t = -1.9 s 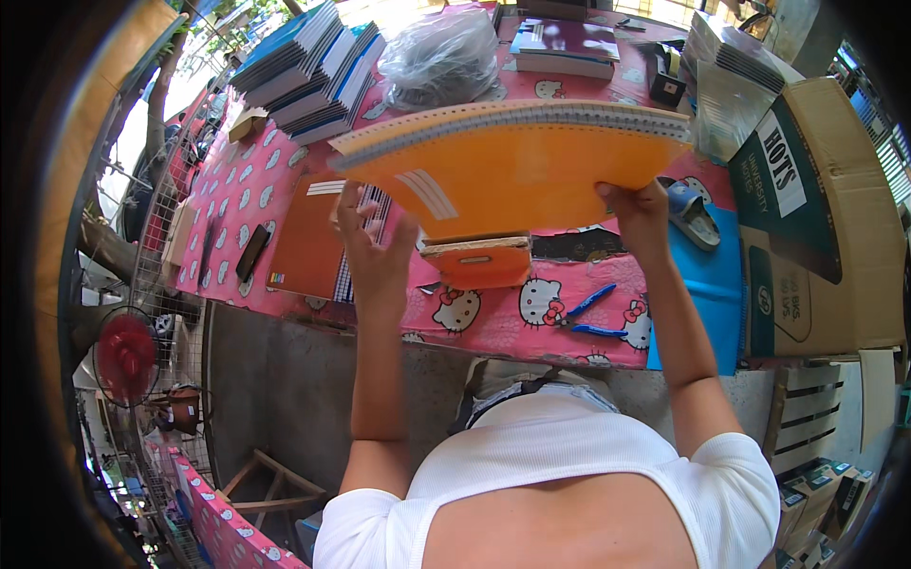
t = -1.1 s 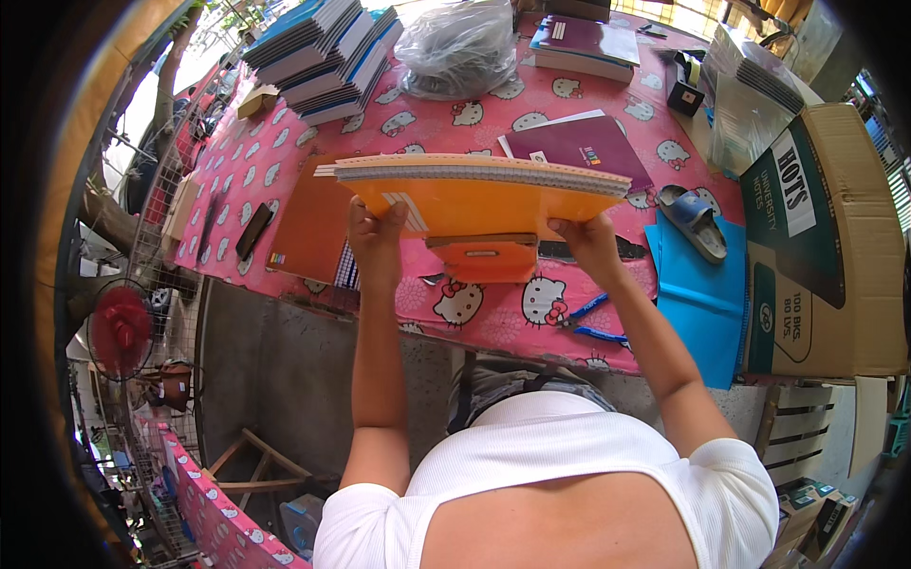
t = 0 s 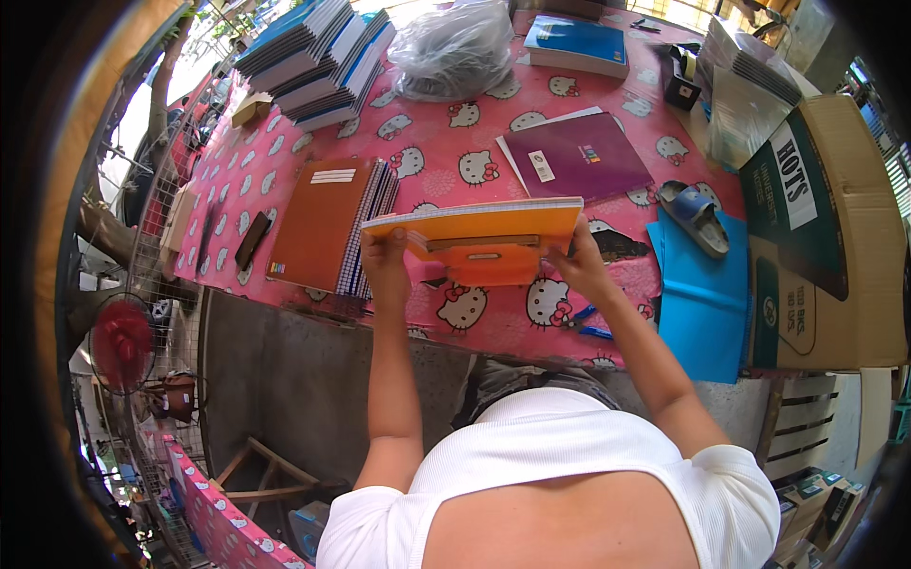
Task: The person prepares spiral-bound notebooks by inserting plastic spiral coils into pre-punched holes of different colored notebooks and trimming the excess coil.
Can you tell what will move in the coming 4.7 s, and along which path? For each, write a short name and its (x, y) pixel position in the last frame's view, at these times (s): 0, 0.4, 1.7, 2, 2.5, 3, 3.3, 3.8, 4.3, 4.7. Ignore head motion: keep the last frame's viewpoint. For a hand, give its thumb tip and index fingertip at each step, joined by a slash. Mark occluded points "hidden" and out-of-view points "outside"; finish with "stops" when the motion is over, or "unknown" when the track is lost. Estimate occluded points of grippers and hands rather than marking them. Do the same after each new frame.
left hand: (401, 226)/(385, 211) (416, 221)/(403, 211) (394, 223)/(378, 215) (501, 243)/(410, 193) (548, 214)/(542, 189) (544, 210)/(544, 202) (540, 214)/(546, 202) (555, 215)/(543, 209) (551, 218)/(539, 205) (550, 226)/(540, 214)
right hand: (546, 247)/(555, 218) (540, 258)/(551, 233) (539, 294)/(580, 228) (731, 253)/(743, 249) (744, 270)/(749, 271) (714, 242)/(714, 221) (607, 234)/(607, 208) (587, 225)/(585, 208) (593, 226)/(587, 208) (575, 226)/(577, 213)

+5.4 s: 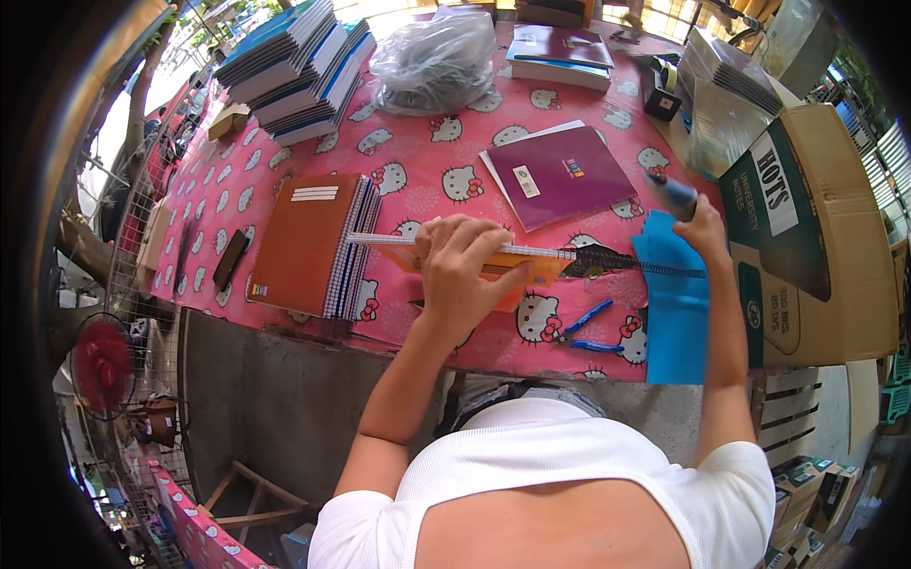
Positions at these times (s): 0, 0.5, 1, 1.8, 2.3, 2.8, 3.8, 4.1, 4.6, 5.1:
orange notebook: (463, 259) (462, 257) (469, 255) (463, 254) (485, 250) (482, 249) (476, 246) (333, 216) (447, 253) (448, 258)
blue slipper: (675, 195) (575, 206) (596, 173) (512, 206) (445, 189) (468, 164) (630, 168) (685, 228) stops
blue-handled cutting pliers: (582, 333) (582, 333) (582, 333) (582, 333) (582, 333) (582, 333) (582, 333) (582, 333) (571, 328) (533, 330)
black spiral coil: (626, 263) (595, 259) (568, 251) (574, 265) (523, 231) (517, 229) (465, 227) (332, 181) (517, 256) (520, 262)
left hand: (526, 259)/(508, 240) (523, 259)/(507, 248) (498, 256)/(475, 225) (464, 249)/(444, 228) (438, 242)/(399, 214) (424, 233)/(392, 217) (391, 221)/(382, 206) (286, 293)/(253, 283) (506, 315)/(495, 307) (498, 317)/(500, 309)
right hand: (671, 220)/(686, 203) (589, 239)/(579, 210) (570, 227)/(548, 185) (538, 226)/(524, 193) (498, 214)/(477, 177) (499, 213)/(469, 179) (641, 203)/(654, 177) (619, 296)/(630, 255) (564, 350)/(568, 317) (532, 344)/(532, 334)

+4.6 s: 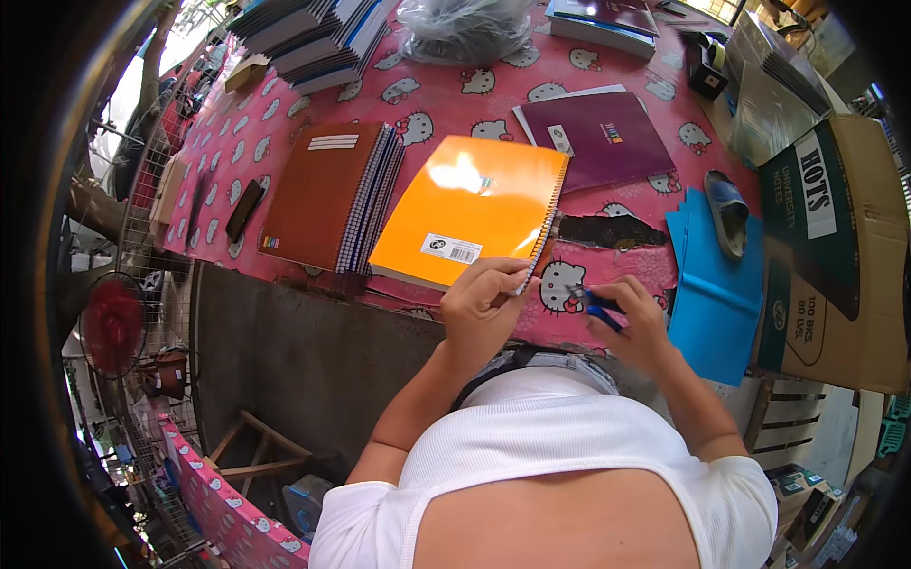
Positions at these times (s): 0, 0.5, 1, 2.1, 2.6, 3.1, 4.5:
orange notebook: (473, 211) (473, 217) (328, 133) (317, 188) stops
purple notebook: (596, 138) (596, 138) (596, 138) (561, 210) (481, 259) (522, 180) (490, 223)
blue-handled cutting pliers: (598, 303) (560, 303) (581, 296) stops
black spiral coil: (549, 220) (551, 228) (232, 135) (275, 188) stops
left hand: (532, 282)/(521, 274) (523, 284)/(526, 276) (217, 216)/(218, 235) (424, 162)/(472, 181) (401, 270)/(379, 247) (427, 200)/(403, 178) (200, 237)/(196, 235)
right hand: (588, 325)/(596, 290) (557, 317)/(557, 305) (579, 276)/(583, 249) (646, 167)/(660, 162) (547, 305)/(554, 273) (598, 211)/(601, 193) (276, 313)/(285, 303)

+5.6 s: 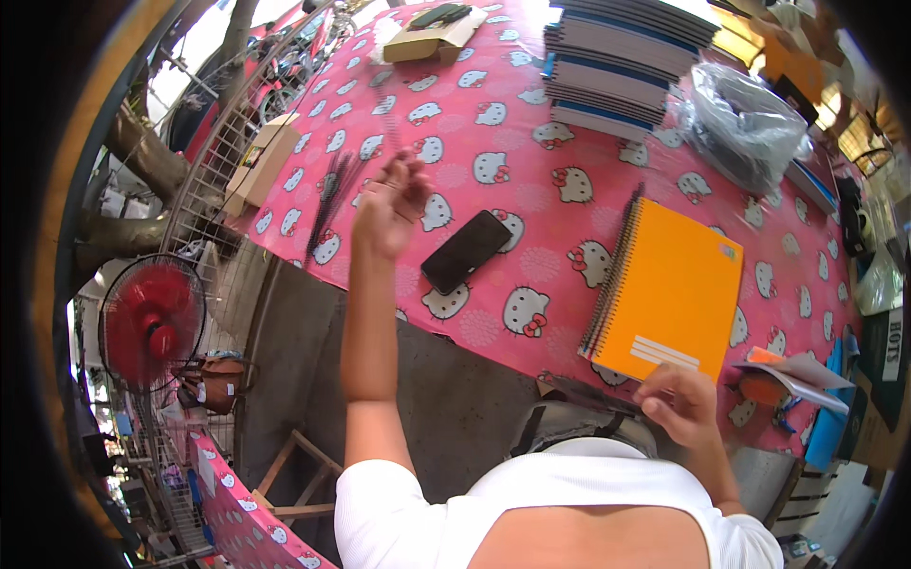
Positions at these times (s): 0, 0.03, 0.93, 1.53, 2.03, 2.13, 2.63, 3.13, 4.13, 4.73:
black spiral coil: (393, 131) (414, 122) (852, 447) (847, 391) (853, 389) (855, 387) (854, 389) (852, 397) (825, 386) (820, 375)
left hand: (393, 163)/(403, 154) (413, 169)/(424, 159) (803, 469)/(814, 450) (840, 371)/(843, 364) (838, 377)/(841, 367) (838, 377)/(841, 367) (832, 377)/(838, 368) (828, 384)/(834, 375) (825, 390)/(828, 383) (817, 381)/(819, 368)
right hand: (646, 401)/(648, 393) (645, 399)/(648, 391) (855, 462)/(867, 415) (843, 388)/(848, 377) (844, 380)/(852, 370) (846, 378)/(852, 368) (843, 382)/(851, 369) (841, 384)/(845, 379) (841, 368)/(843, 338) (832, 358)/(835, 335)

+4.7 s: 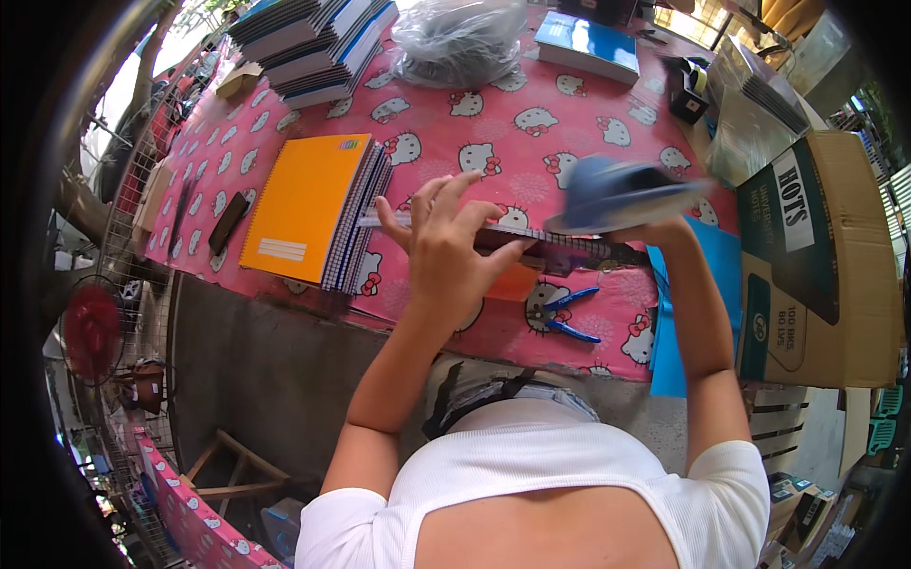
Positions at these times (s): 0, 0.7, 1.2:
purple notebook: (491, 242) (515, 239) (501, 235)
blue slipper: (623, 196) (505, 180) (484, 150)
black spiral coil: (576, 243) (574, 235) (523, 219)
left hand: (519, 240)/(496, 217) (465, 230)/(438, 205) (421, 219)/(381, 189)
right hand: (598, 214)/(576, 178) (539, 208)/(516, 177) (491, 190)/(461, 159)

